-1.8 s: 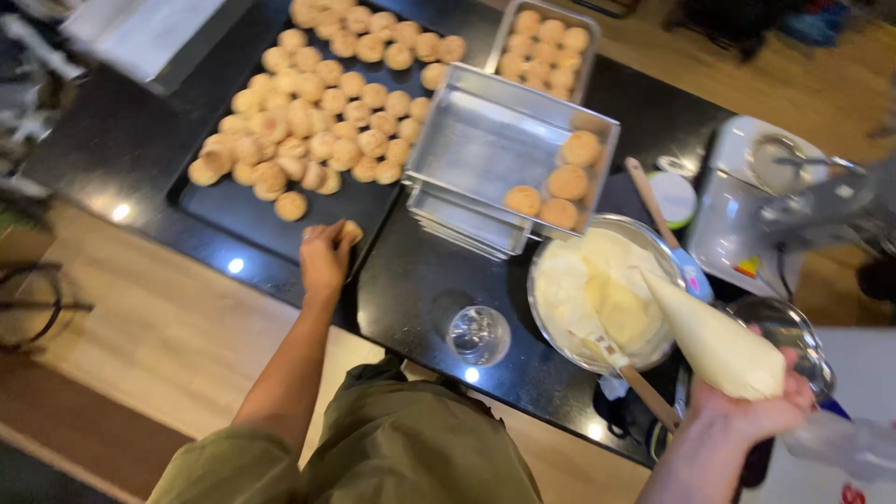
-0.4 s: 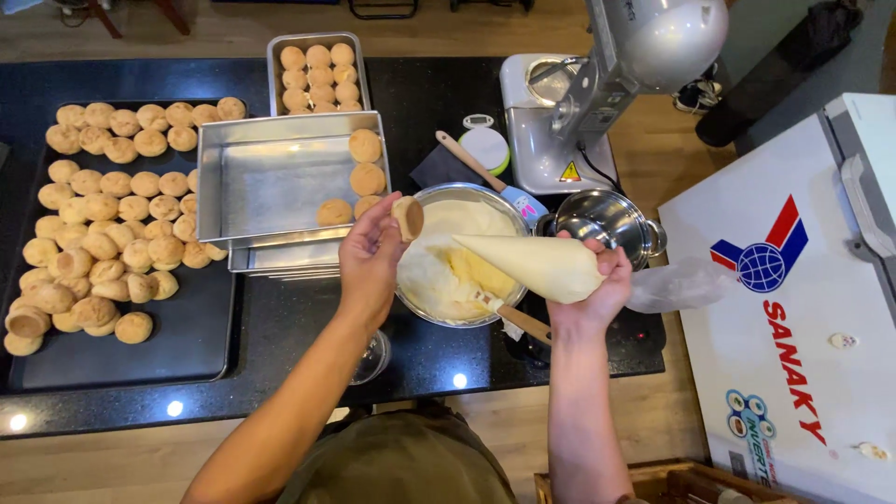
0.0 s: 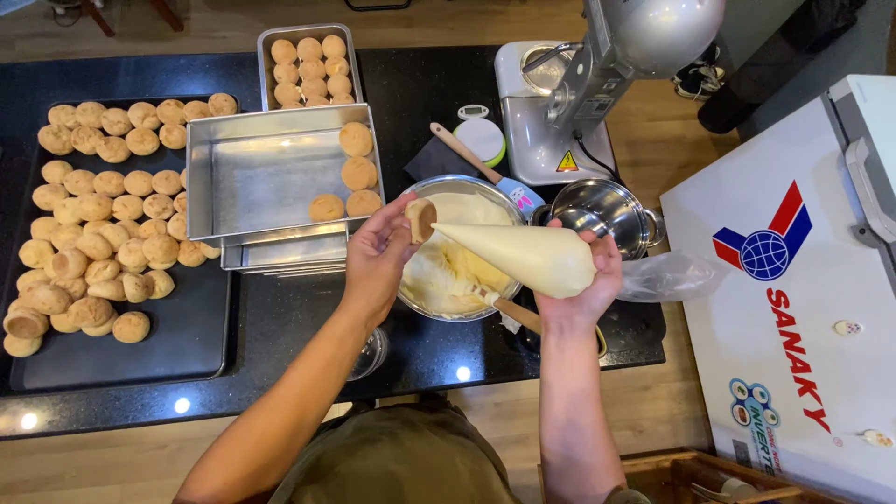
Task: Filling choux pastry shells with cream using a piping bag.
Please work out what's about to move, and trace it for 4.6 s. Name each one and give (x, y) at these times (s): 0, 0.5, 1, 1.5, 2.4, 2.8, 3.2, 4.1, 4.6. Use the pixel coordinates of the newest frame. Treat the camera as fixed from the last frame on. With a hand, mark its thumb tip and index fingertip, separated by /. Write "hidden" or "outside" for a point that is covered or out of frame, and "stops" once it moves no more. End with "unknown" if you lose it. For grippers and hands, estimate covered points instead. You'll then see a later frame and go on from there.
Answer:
cream-filled piping bag: (525, 256) (523, 263) (523, 264) (518, 263) (522, 263) (524, 269) (556, 274) (571, 283) (572, 261)
round golden choux puff: (420, 220) (427, 231) (425, 236) (422, 237) (422, 239) (422, 248) (432, 274) (319, 169) (317, 182)
left hand: (409, 224)/(412, 198) (428, 250)/(426, 211) (429, 254)/(425, 216) (425, 255)/(422, 218) (425, 259)/(420, 218) (427, 263)/(426, 230) (439, 289)/(437, 256) (328, 176)/(328, 158) (309, 183)/(287, 159)
right hand: (608, 239)/(598, 268) (607, 239)/(595, 272) (604, 236)/(596, 274) (595, 236)/(588, 271) (595, 234)/(592, 268) (604, 240)/(598, 272) (645, 255)/(632, 285) (654, 265)/(642, 293) (592, 227)/(588, 239)

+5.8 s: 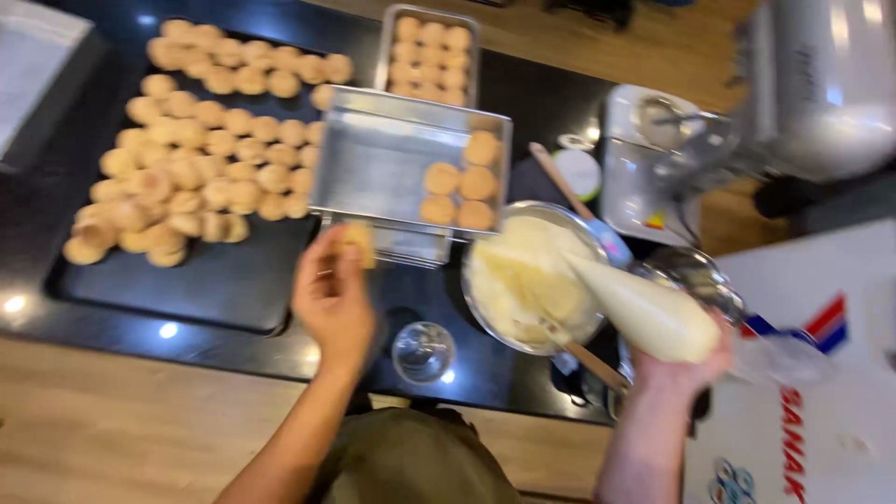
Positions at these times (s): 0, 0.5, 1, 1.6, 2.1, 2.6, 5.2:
cream-filled piping bag: (648, 314) (640, 322) (649, 333) (644, 332) (642, 331) (632, 330) hidden
round golden choux puff: (358, 244) (551, 272) (553, 281) (549, 283) (547, 282) (542, 285) (455, 142)
left hand: (348, 250)/(336, 230) (534, 273)/(539, 240) (550, 305)/(546, 255) (551, 306)/(545, 256) (548, 305)/(541, 255) (541, 307)/(539, 263) (271, 288)/(245, 273)
right hand: (719, 316)/(706, 296) (736, 317)/(725, 354) (758, 320)/(734, 363) (748, 311)/(729, 354) (743, 312)/(724, 354) (731, 319)/(716, 351) unknown

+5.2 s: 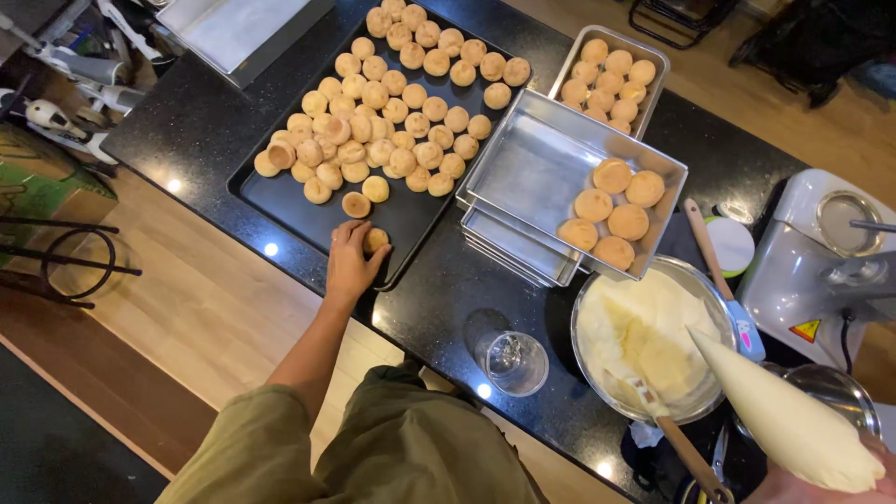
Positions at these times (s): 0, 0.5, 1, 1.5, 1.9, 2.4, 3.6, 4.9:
cream-filled piping bag: hidden (759, 404) (747, 403) (757, 412) (751, 415) (749, 417) (720, 408) (771, 467)
round golden choux puff: (375, 241) (377, 241) (628, 310) (650, 327) (643, 335) (652, 339) (645, 338) (554, 215)
left hand: (386, 248)/(370, 226) (382, 238)/(375, 232) (613, 308)/(622, 278) (645, 353)/(656, 303) (646, 362)/(654, 311) (655, 366)/(666, 315) (646, 369)/(660, 315) (561, 204)/(546, 186)

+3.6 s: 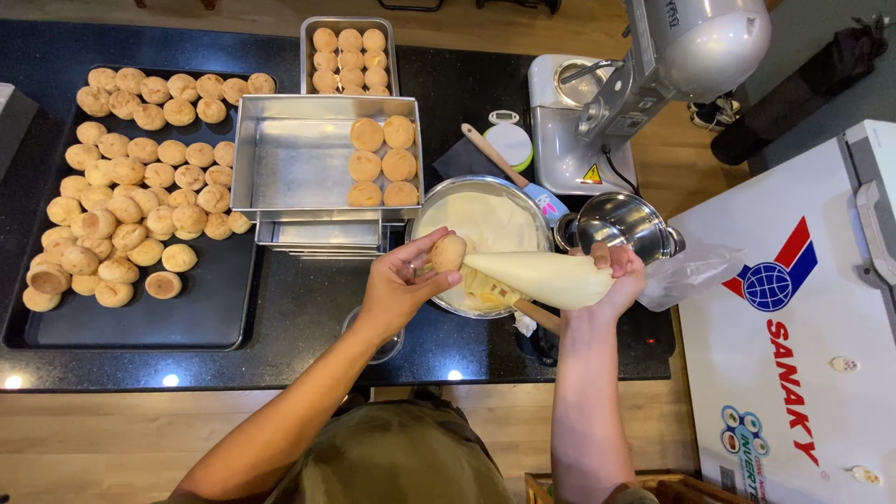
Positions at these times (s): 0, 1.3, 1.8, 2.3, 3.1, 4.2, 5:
cream-filled piping bag: (549, 277) (609, 299) hidden hidden (485, 239) (518, 254) (516, 252)
round golden choux puff: (447, 255) (342, 197) (331, 194) stops
round golden choux puff: (162, 284) (162, 284) (183, 284) (190, 287) (349, 236) (404, 245) (408, 245)
left hand: (454, 278)/(447, 230) (339, 185)/(322, 176) (201, 285)/(172, 275) (198, 289)/(178, 279) (337, 243)/(330, 207) (407, 266)/(399, 218) (412, 265)/(405, 220)
right hand: (621, 251)/(620, 272) (655, 305)/(659, 296) unknown

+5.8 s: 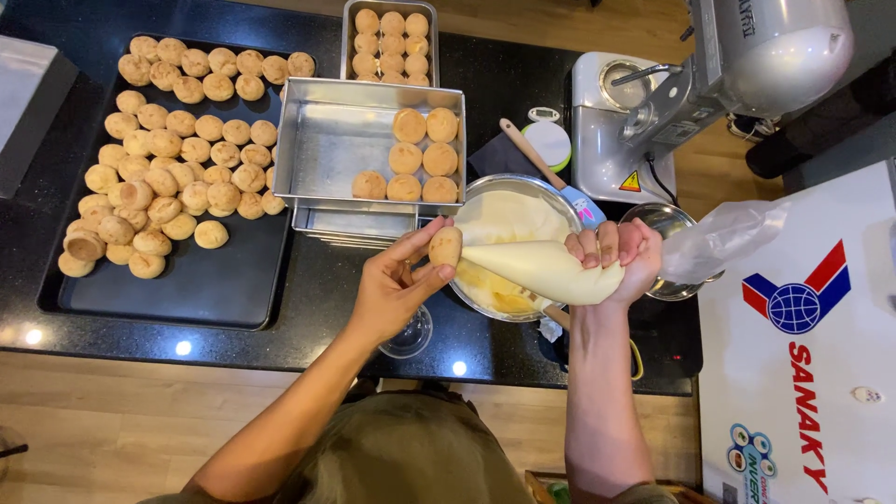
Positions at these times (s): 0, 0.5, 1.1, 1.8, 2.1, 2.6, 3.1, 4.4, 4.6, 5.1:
cream-filled piping bag: (552, 269) (564, 286) (602, 310) (615, 310) (611, 302) (583, 271) (532, 231) (561, 232) (558, 252) (588, 269)
round golden choux puff: (445, 248) (468, 258) (481, 296) (371, 130) (374, 145) stops
left hand: (451, 272)/(444, 220) (473, 284)/(471, 236) (474, 313)/(490, 292) (382, 151)/(376, 124) (380, 160)/(369, 127) (271, 152)/(256, 136) (553, 149)/(585, 171) (541, 255)/(555, 200) (536, 270)/(576, 234) (327, 245)/(326, 234)
right hand: (640, 220)/(628, 262) (651, 259)/(644, 286) (717, 310)/(690, 332) (724, 307)/(693, 329) (718, 296)/(692, 319) (682, 244)/(660, 259) (529, 210)/(521, 199) (610, 207)/(566, 192) (583, 219)/(566, 200) (670, 254)/(641, 268)

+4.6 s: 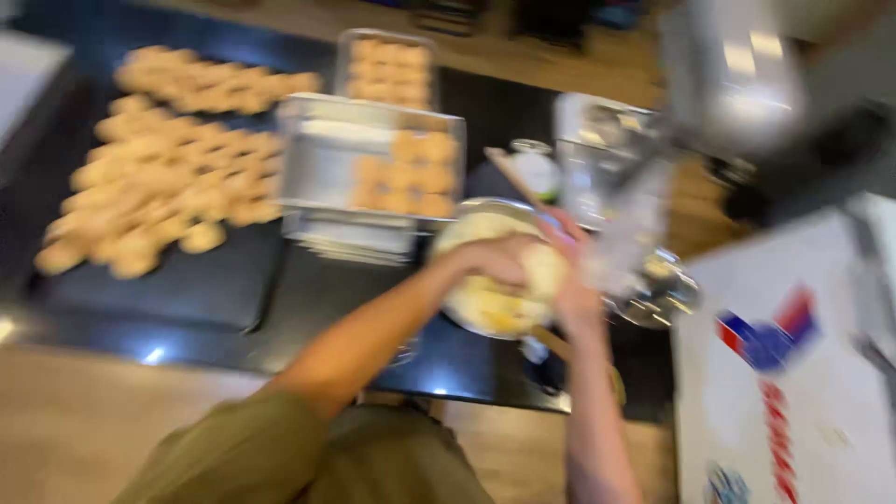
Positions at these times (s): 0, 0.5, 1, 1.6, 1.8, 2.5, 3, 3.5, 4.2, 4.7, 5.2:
cream-filled piping bag: (543, 272) (572, 291) (561, 298) (534, 336) (578, 328) (578, 285) (575, 284) (575, 283) (566, 285) (567, 286) (561, 292)
pale golden choux puff: (202, 238) (202, 238) (196, 236) (205, 213) (349, 224) (487, 249) (487, 256) stops
left hand: (521, 288)/(562, 256) (318, 247)/(318, 237) (200, 236)/(196, 240) (202, 216)/(192, 211) (334, 226)/(333, 210) (473, 260)/(483, 233) (485, 277)/(487, 237) stops
right hand: (568, 240)/(553, 222) (651, 281)/(623, 293) (650, 295)/(608, 308) (627, 344)/(578, 353) (685, 350)/(637, 356) (685, 297)/(642, 316) (680, 274)/(642, 304) (676, 274)/(638, 302) (665, 270)/(631, 302) (658, 279)/(629, 306) (644, 284)/(621, 310)

